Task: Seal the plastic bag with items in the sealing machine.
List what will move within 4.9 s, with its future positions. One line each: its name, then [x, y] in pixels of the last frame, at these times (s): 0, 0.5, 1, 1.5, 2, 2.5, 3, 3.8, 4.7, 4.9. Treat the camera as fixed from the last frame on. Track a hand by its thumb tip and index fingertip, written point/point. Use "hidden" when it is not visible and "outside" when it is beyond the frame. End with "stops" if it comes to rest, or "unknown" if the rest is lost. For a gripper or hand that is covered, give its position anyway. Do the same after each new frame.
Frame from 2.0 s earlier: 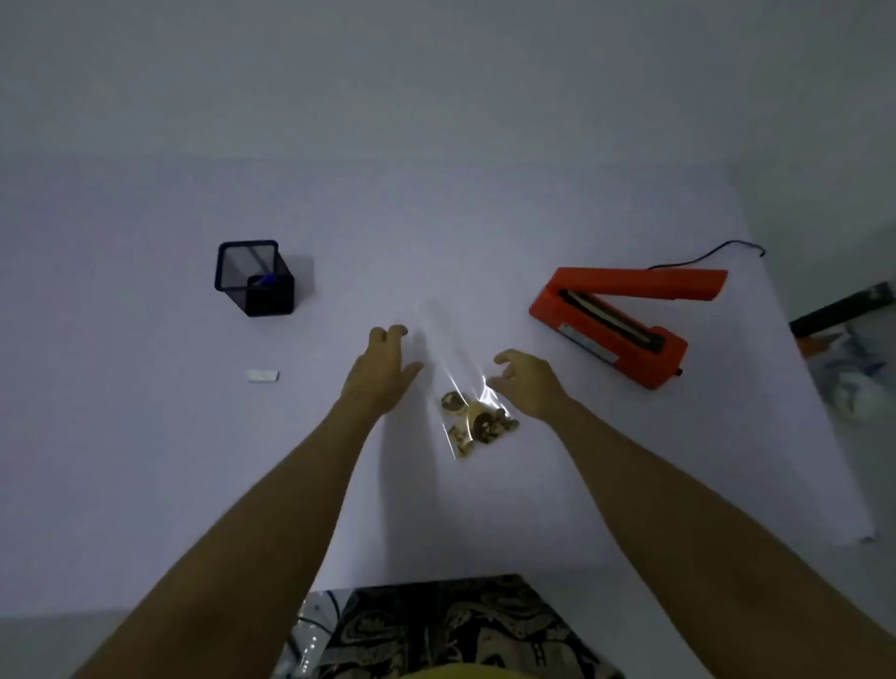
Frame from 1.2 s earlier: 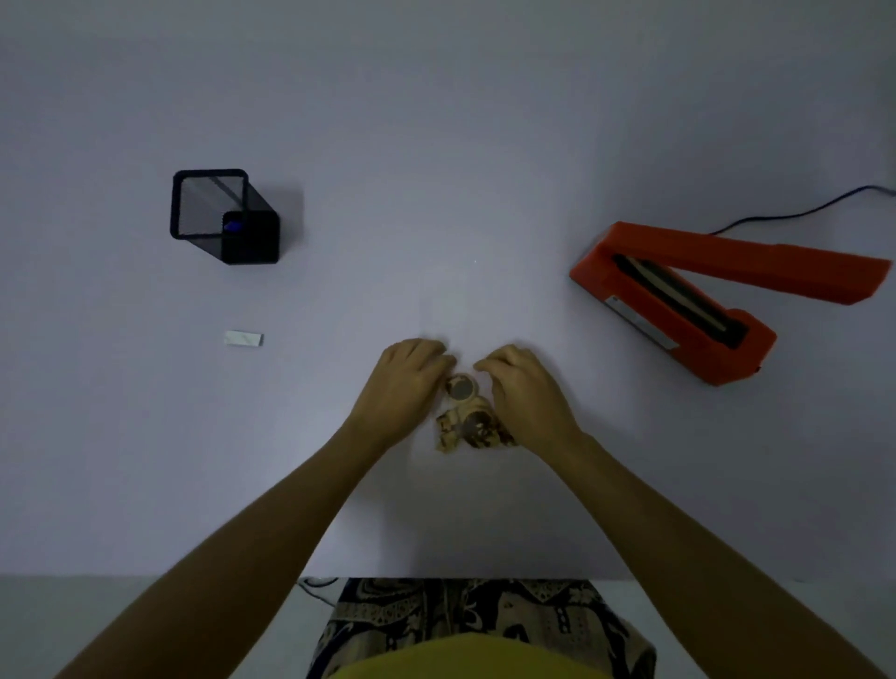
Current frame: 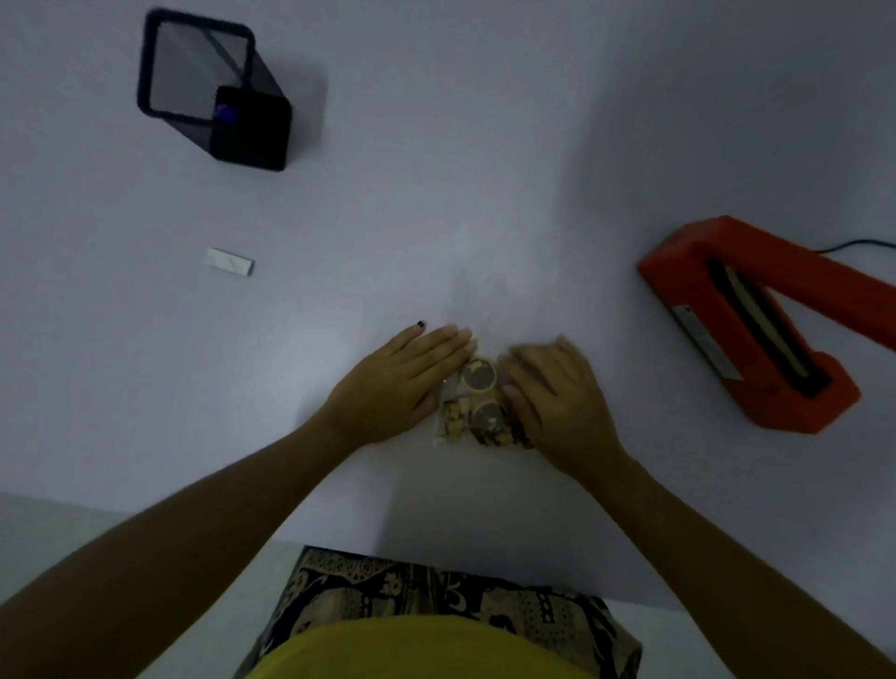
clear plastic bag with small brown items: [493, 358] [496, 347] [492, 347] [495, 339] [498, 340] [496, 346] [496, 344] [502, 342] [500, 350] [502, 343]
left hand: [439, 377]/[465, 341] [441, 377]/[466, 338] [444, 380]/[463, 336] [449, 379]/[462, 334] [462, 389]/[475, 345] stops
right hand: [509, 380]/[510, 355] [515, 358]/[526, 295] [498, 368]/[510, 305] [537, 414]/[534, 354] [532, 404]/[529, 355] [489, 351]/[452, 299] [484, 302]/[459, 241] [539, 341]/[566, 270] [500, 323]/[484, 282] [559, 247]/[566, 197]

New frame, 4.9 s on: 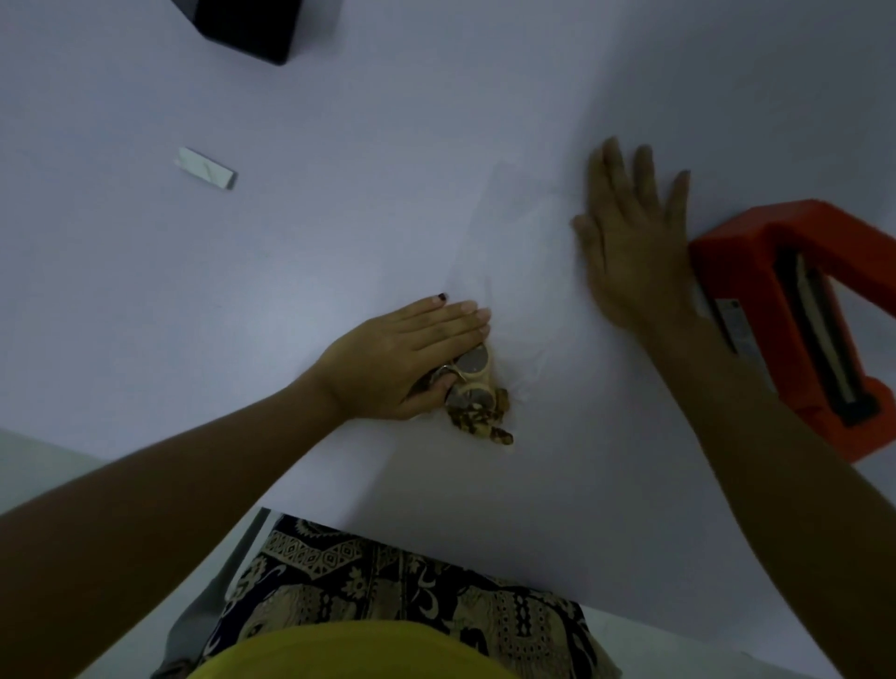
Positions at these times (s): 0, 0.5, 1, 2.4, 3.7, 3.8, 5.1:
clear plastic bag with small brown items: [507, 315] [505, 315] [507, 320] [511, 342] [687, 410] [687, 409] [684, 399]
orange heat sealing machine: [812, 322] [812, 322] [812, 322] [812, 322] [812, 322] [812, 322] outside
left hand: [455, 365]/[479, 318] [455, 363]/[479, 314] [458, 366]/[479, 318] [497, 270]/[507, 290] [780, 326]/[729, 346] [768, 323]/[726, 344] [762, 318]/[729, 335]
right hand: [589, 213]/[608, 154] [541, 184]/[564, 124] [555, 320]/[587, 269] [562, 353]/[581, 327] [770, 409]/[747, 396] [765, 409]/[751, 397] outside

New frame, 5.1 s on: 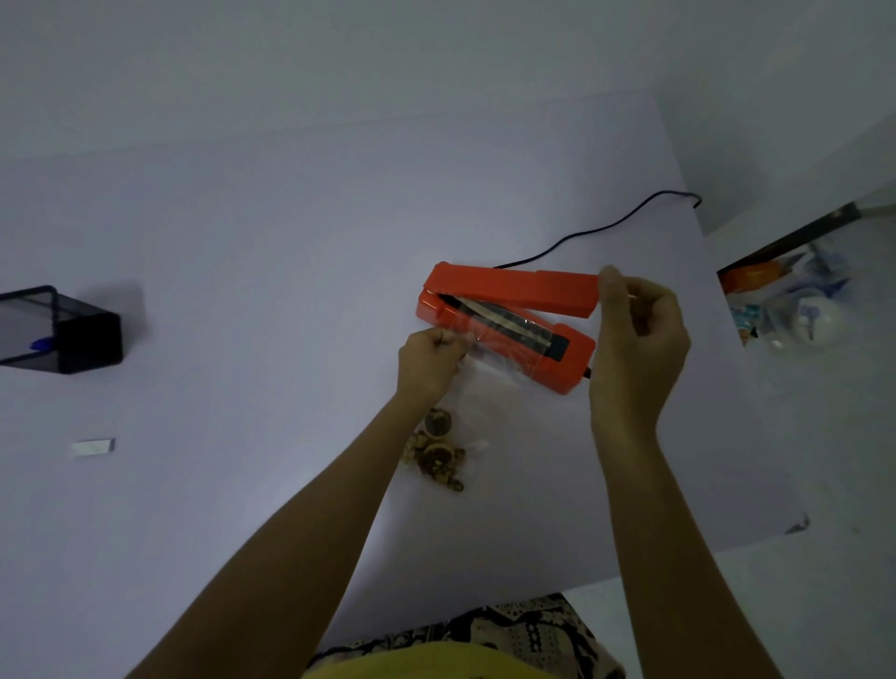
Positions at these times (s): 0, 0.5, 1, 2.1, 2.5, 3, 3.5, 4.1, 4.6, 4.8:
orange heat sealing machine: [507, 316] [506, 322] [508, 324] [506, 326] [506, 325] [505, 326] [506, 326] [511, 326] [510, 315] [484, 310]
left hand: [464, 331]/[465, 349] [465, 333]/[465, 351] [463, 336]/[460, 355] [467, 372]/[452, 371] [449, 384]/[446, 380] [452, 380]/[447, 381] [453, 380]/[447, 380] [437, 323]/[408, 279] [467, 284]/[464, 254] [424, 269]/[438, 247]
right hand: [615, 273]/[615, 289] [616, 313]/[610, 319] [610, 330]/[605, 336] [595, 340]/[617, 361] [594, 339]/[616, 364] [595, 340]/[617, 365] [596, 341]/[617, 364] [627, 326]/[625, 370] [539, 386]/[525, 397] [524, 386]/[514, 396]

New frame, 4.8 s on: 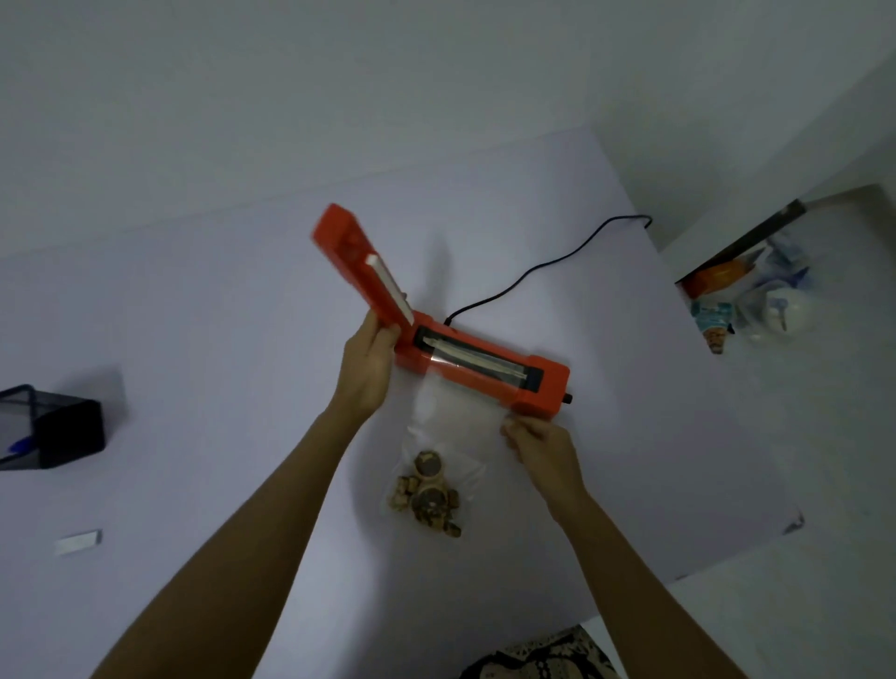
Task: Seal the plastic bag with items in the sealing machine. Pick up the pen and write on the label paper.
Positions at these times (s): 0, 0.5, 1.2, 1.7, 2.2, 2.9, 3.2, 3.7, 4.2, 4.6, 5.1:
clear plastic bag with small brown items: [452, 444] [452, 442] [458, 410] [448, 416] [306, 464] [287, 504] [259, 507] stops
orange heat sealing machine: [459, 351] [456, 352] [460, 347] [468, 334] stops
blue marker pen: [22, 447] [22, 447] [22, 447] [22, 447] [22, 447] [22, 447] [22, 447] [22, 443] outside outside hidden
left hand: [395, 322]/[406, 300] [423, 364]/[423, 312] [423, 361]/[424, 315] [387, 450]/[411, 405] [289, 497]/[292, 499] [272, 539]/[258, 487] [154, 525]/[128, 476] [17, 533]/outside outside outside outside
right hand: [507, 422]/[499, 432] [502, 407]/[492, 414] [499, 387]/[487, 398] [483, 401]/[470, 408] [331, 411]/[324, 419] [307, 517]/[324, 465] [202, 518]/[222, 453] outside/[8, 422] outside outside unknown

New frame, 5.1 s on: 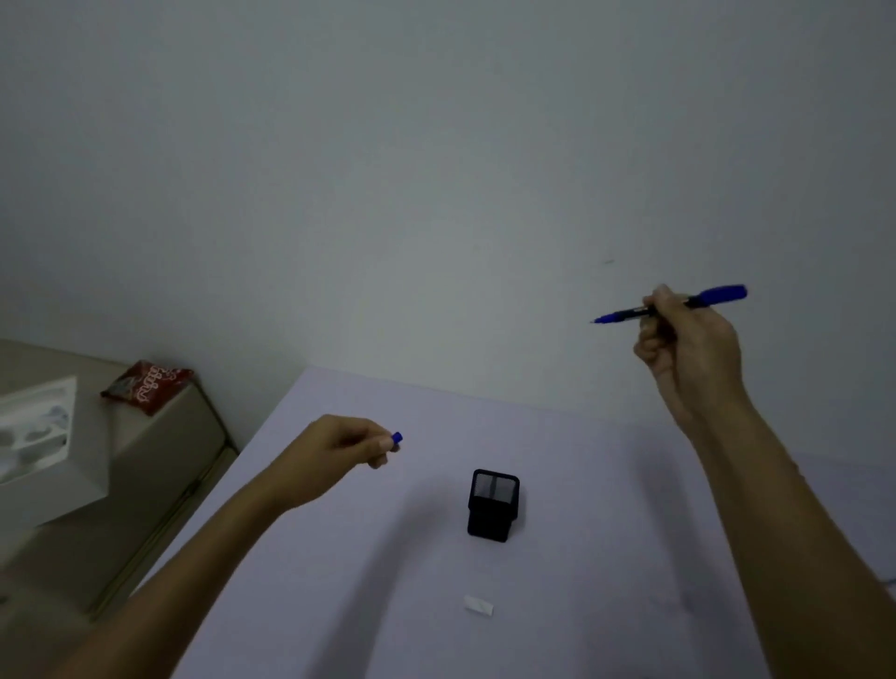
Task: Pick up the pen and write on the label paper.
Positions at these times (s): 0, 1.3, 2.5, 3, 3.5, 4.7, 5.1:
blue marker pen: [669, 305] [496, 663] [491, 621] [491, 608] [521, 622] [503, 598] [508, 601]
small blue pen cap: [396, 438] [438, 553] stops
left hand: [388, 439]/[393, 457] [439, 585]/[449, 575] [468, 590]/[471, 589] [466, 584]/[471, 609] [482, 606]/[488, 609] [481, 629]/[479, 614] unknown
right hand: [660, 290]/[650, 302] [492, 671]/[482, 639] [486, 604]/[491, 628] [488, 589]/[496, 609] [515, 619]/[522, 617] [485, 574]/[487, 556] unknown

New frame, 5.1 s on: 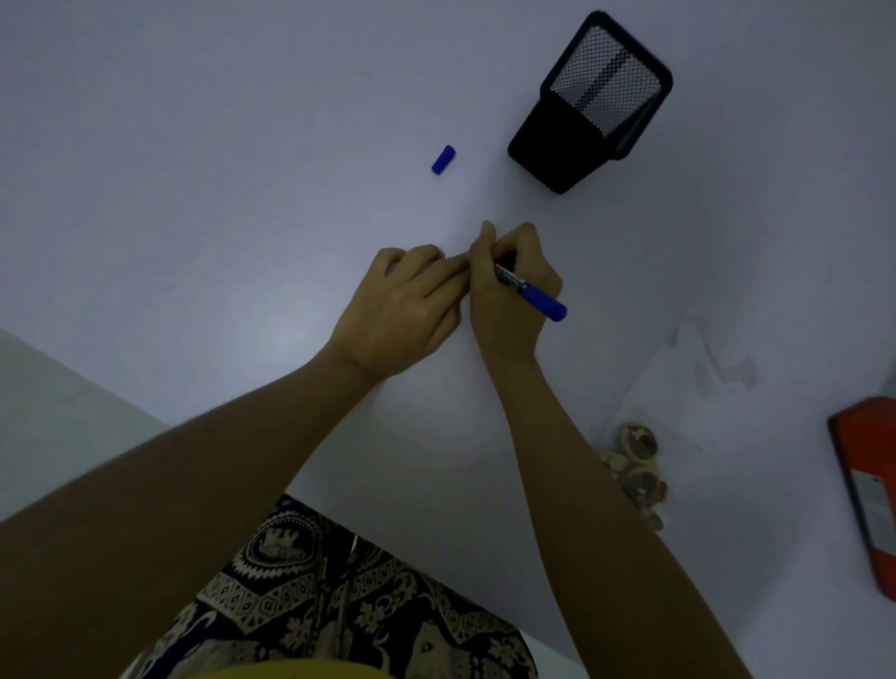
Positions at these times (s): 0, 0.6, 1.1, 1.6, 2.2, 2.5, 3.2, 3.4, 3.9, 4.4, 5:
blue marker pen: [522, 279] [529, 289] [526, 285] [539, 276] [542, 276] [538, 275] [531, 273] [532, 276] [542, 280] [551, 280] [594, 269]
small white label paper: hidden hidden hidden hidden [472, 264] [470, 264] [471, 267] [471, 268] [472, 270] [476, 273] [486, 277]

